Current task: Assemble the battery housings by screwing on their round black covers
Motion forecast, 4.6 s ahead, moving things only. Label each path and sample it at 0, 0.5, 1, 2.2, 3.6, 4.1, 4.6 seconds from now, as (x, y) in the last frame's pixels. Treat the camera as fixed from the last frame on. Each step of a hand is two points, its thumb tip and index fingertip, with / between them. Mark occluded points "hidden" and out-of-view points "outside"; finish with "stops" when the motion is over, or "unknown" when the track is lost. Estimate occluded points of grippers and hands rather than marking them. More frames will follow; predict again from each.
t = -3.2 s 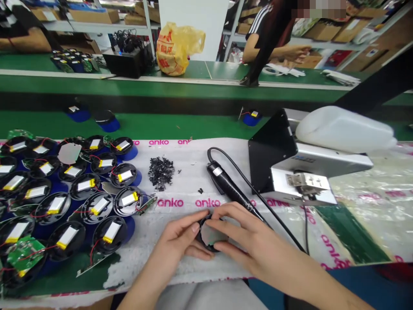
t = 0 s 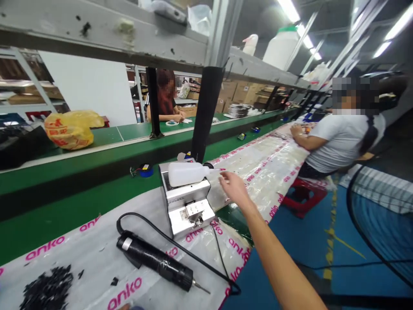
round black cover: hidden (231, 193) (188, 303) outside hidden hidden (155, 307)
black electric screwdriver: (157, 261) (157, 261) (157, 261) (157, 261) (191, 246) (222, 174) (222, 278)
right hand: (218, 172)/(219, 170) (226, 200)/(224, 182) outside/(173, 273) outside (192, 255)/(182, 229) (221, 193)/(207, 176) outside/(148, 268)

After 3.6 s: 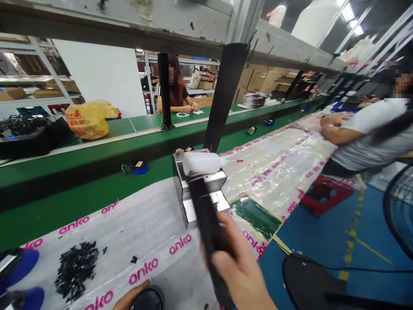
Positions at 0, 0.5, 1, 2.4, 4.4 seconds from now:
black electric screwdriver: (210, 234) (245, 162) (246, 269) (234, 187) (211, 264)
right hand: (214, 243)/(201, 217) (248, 181)/(227, 165) outside/(168, 251) (235, 202)/(213, 182) outside/(169, 246)

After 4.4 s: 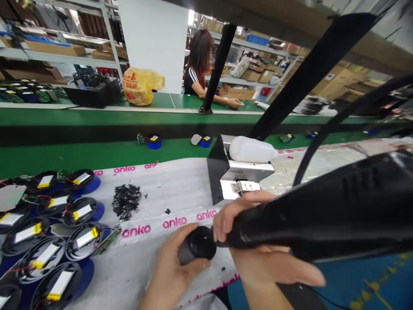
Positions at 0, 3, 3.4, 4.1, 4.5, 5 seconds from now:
black electric screwdriver: (316, 217) hidden (190, 192) (197, 208) stops
round battery housing: hidden hidden hidden (185, 243) (177, 236) (177, 236)

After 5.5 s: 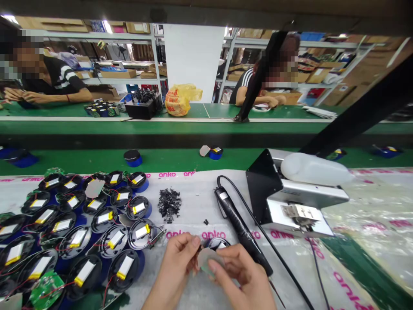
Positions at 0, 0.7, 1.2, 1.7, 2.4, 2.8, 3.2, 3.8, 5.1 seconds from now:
round battery housing: (218, 250) (218, 250) (218, 250) (218, 250) (218, 250) (218, 250) (218, 250) (218, 250) (213, 260)
grey-backed circuit board: (210, 261) (213, 259) (210, 248) (207, 237) (208, 238) (206, 243) (208, 245) hidden (223, 263)
white plastic glue bottle: (314, 171) (314, 171) (307, 168) (303, 201) (295, 260) outside (298, 169) (311, 169) (311, 169)
left hand: (201, 235)/(200, 254) (211, 243)/(206, 259) unknown
right hand: (210, 260)/(215, 259) (212, 257)/(215, 260) (294, 181)/(299, 144) unknown

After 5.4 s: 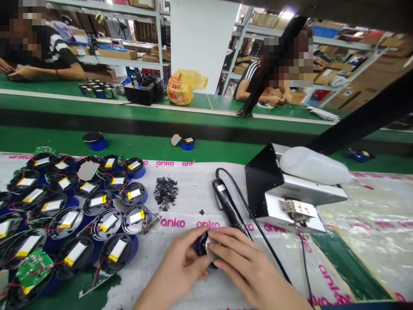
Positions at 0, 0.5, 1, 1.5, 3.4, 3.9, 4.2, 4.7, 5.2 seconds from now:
round black cover: hidden hidden hidden hidden (326, 200) (407, 291) (336, 281) (271, 254) (254, 265)
left hand: (212, 257)/(211, 228) (212, 271)/(211, 228) (211, 244)/(211, 226) (208, 239)/(210, 228) unknown
right hand: (221, 260)/(207, 248) (216, 266)/(203, 254) (215, 257)/(204, 247) (215, 254)/(207, 249) (315, 198)/(313, 189) (403, 274)/(384, 260) (350, 281)/(318, 240) (270, 283)/(265, 234) (246, 286)/(254, 250)

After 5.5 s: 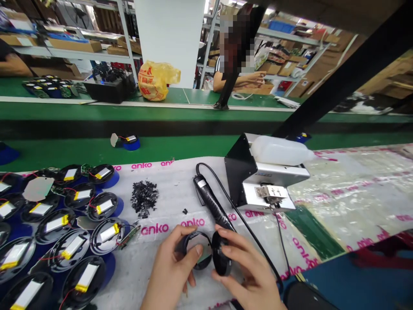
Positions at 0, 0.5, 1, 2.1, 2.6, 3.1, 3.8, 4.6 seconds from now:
black electric screwdriver: (213, 205) (213, 205) (213, 205) (208, 200) (259, 194) (373, 179) (371, 249) outside
round battery housing: (197, 250) (190, 251) (189, 253) hidden hidden hidden (217, 235) (217, 243)
round black cover: (221, 252) (203, 253) (195, 252) hidden hidden hidden (222, 235) (220, 242)
left hand: (205, 241)/(198, 235) (193, 240)/(197, 228) (184, 246)/(195, 227) unknown
right hand: (220, 268)/(222, 250) (208, 267)/(192, 238) (202, 267)/(179, 234) (213, 216)/(216, 199) unknown

